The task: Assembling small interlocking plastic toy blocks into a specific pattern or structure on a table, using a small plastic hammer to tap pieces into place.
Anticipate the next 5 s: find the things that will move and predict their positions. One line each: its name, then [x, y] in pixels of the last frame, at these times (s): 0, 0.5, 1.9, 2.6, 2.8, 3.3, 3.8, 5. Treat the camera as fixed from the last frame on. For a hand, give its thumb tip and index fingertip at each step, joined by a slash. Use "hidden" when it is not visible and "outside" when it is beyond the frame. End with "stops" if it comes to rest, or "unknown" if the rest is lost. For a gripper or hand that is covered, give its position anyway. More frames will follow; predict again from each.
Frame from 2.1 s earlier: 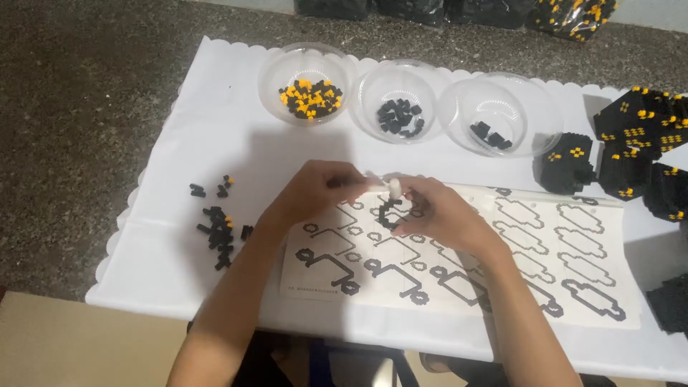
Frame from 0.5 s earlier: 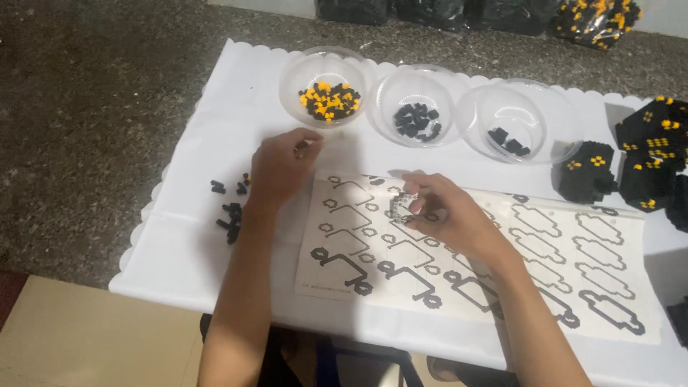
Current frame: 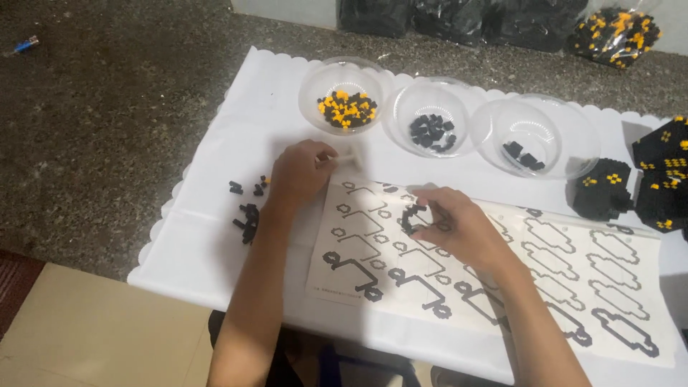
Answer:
small white plastic hammer: [342, 159] [338, 161] [329, 167] stops
left hand: [331, 161]/[335, 154] [330, 166]/[334, 155] [280, 229]/[275, 209] [248, 188]/[255, 170] [245, 191]/[258, 173] [240, 191]/[254, 178] [277, 208]/[285, 197] [418, 201]/[417, 182]
right hand: [415, 236]/[411, 196] [417, 235]/[411, 190] [426, 233]/[423, 191] [420, 242]/[412, 200] [415, 241]/[408, 212] [417, 238]/[410, 208] [413, 234]/[406, 203] [419, 202]/[412, 203]

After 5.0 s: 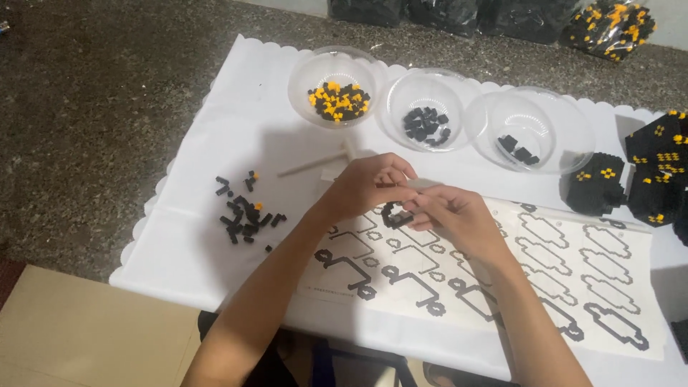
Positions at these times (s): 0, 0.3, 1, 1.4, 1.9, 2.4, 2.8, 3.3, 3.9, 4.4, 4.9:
curved black block assembly: [394, 214] [398, 213] [391, 191] [400, 190] [405, 191] [411, 164] [413, 160] [407, 160] [417, 162] [416, 157] [423, 163]
small black block: hidden hidden [423, 189] [431, 181] [427, 184] [430, 184] stops
left hand: [413, 198]/[411, 177] [402, 211]/[399, 187] [400, 204]/[410, 167] [412, 191]/[405, 186] [410, 194]/[413, 170] [418, 170]/[417, 165] [418, 180]/[417, 159] [415, 175]/[416, 165] [422, 184]/[422, 170] [422, 179]/[423, 160] [431, 187]/[431, 165]
right hand: [414, 199]/[406, 200] [420, 194]/[411, 198] [429, 188]/[412, 193] [438, 181]/[417, 184] [437, 184]/[417, 191] [439, 184]/[417, 194] [442, 183]/[419, 189] [439, 187]/[416, 195] [429, 188]/[420, 188] [443, 187]/[442, 174] [442, 186]/[441, 174]

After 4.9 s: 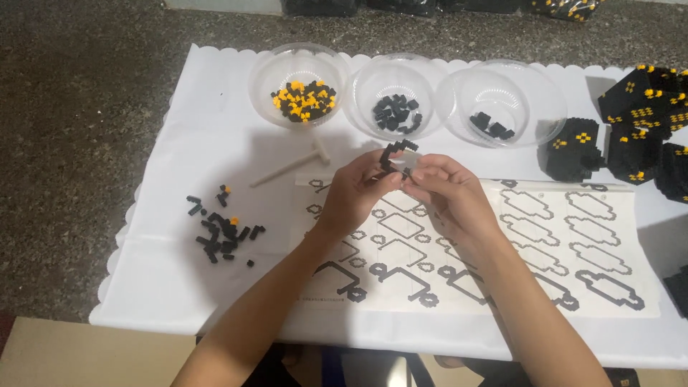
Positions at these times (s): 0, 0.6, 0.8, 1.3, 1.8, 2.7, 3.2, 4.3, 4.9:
left hand: [404, 178]/[402, 156] [401, 180]/[401, 161] [401, 179]/[400, 161] [401, 178]/[401, 162] [403, 179]/[400, 163] [400, 179]/[398, 164] [398, 181]/[396, 165] [394, 180]/[392, 169] [393, 179]/[397, 160]
right hand: [416, 176]/[414, 163] [416, 175]/[412, 161] [417, 176]/[411, 161] [420, 178]/[413, 163] [418, 177]/[412, 163] [412, 171]/[407, 156] [414, 172]/[407, 162] [402, 178]/[405, 173] [407, 178]/[409, 173]

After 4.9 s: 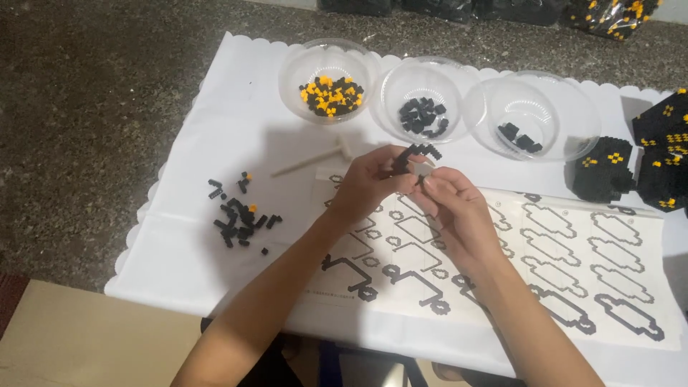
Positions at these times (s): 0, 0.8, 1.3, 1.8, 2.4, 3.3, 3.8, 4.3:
small white plastic hammer: [315, 160] [315, 160] [315, 160] [315, 160] [315, 160] [315, 160] [315, 160] [330, 152]
curved black block assembly: [412, 158] [416, 156] [414, 155] [412, 155] [416, 157] [414, 158] [416, 158] [396, 177]
left hand: [417, 180]/[423, 161] [421, 179]/[426, 160] [423, 181]/[426, 163] [418, 180]/[419, 164] [419, 183]/[419, 165] [417, 185]/[416, 173] [414, 184]/[415, 176] [324, 156]/[317, 136]
right hand: [430, 181]/[432, 176] [437, 181]/[437, 174] [436, 180]/[434, 173] [437, 172]/[429, 166] [430, 173]/[423, 161] [426, 176]/[425, 159] [426, 176]/[427, 161] [420, 193]/[418, 181]

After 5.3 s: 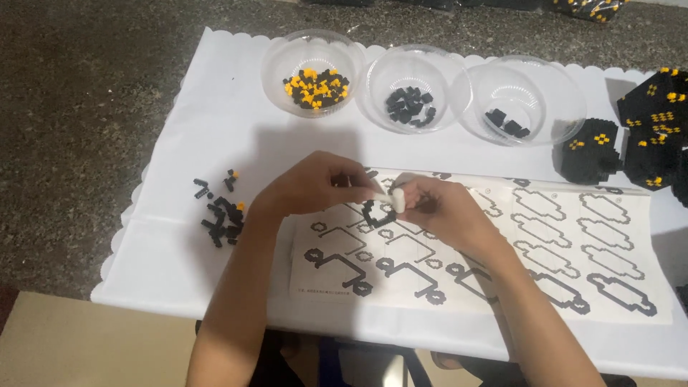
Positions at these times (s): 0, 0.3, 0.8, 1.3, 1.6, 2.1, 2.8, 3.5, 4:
small white plastic hammer: [385, 199] [387, 205] [380, 204] [378, 164] [362, 132] [360, 130] [377, 179] [385, 188] [380, 189]
curved black block assembly: [375, 213] [377, 210] [376, 208] [376, 205] [375, 206] [392, 178] [385, 209] [386, 216] [388, 217]
left hand: [374, 195]/[375, 194] [373, 199]/[372, 199] [367, 200]/[369, 199] [366, 164]/[368, 162] [349, 135]/[351, 133] [345, 133]/[348, 134] [362, 171]/[366, 173] [369, 188]/[369, 187] [368, 189]/[366, 187]
right hand: [402, 218]/[395, 207] [406, 218]/[396, 202] [406, 218]/[393, 201] [406, 220]/[392, 203] [393, 225]/[390, 205] [411, 200]/[414, 170] [399, 225]/[399, 190] [390, 232]/[387, 193] [392, 234]/[390, 196]

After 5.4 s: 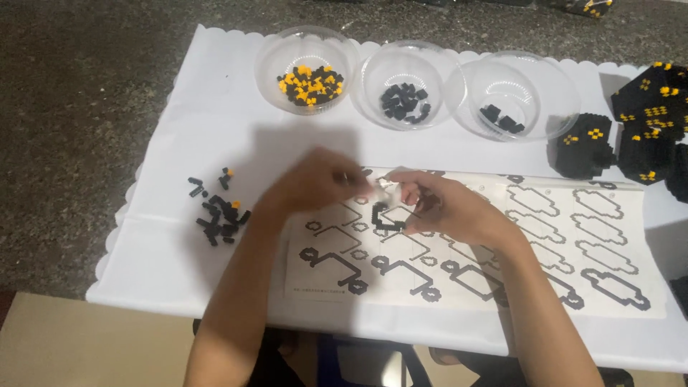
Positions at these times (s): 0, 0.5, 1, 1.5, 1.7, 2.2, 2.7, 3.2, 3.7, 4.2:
small white plastic hammer: [378, 193] [376, 178] [378, 209] [393, 211] [396, 206] [383, 192] [370, 197] [366, 210] [381, 210] [376, 186]
left hand: [368, 195]/[369, 189] [364, 176]/[364, 175] [369, 205]/[364, 203] [383, 206]/[377, 207] [382, 201]/[378, 203] [372, 190]/[368, 188] [360, 197]/[356, 196] [358, 207]/[351, 205] [369, 208]/[365, 203] [367, 186]/[363, 185]
right hand: [406, 233]/[390, 184] [399, 238]/[392, 201] [394, 237]/[387, 198] [397, 238]/[391, 200] [394, 241]/[390, 201] [395, 236]/[388, 194] [396, 237]/[394, 200] [396, 235]/[391, 197] [396, 236]/[388, 196] [396, 236]/[393, 201]

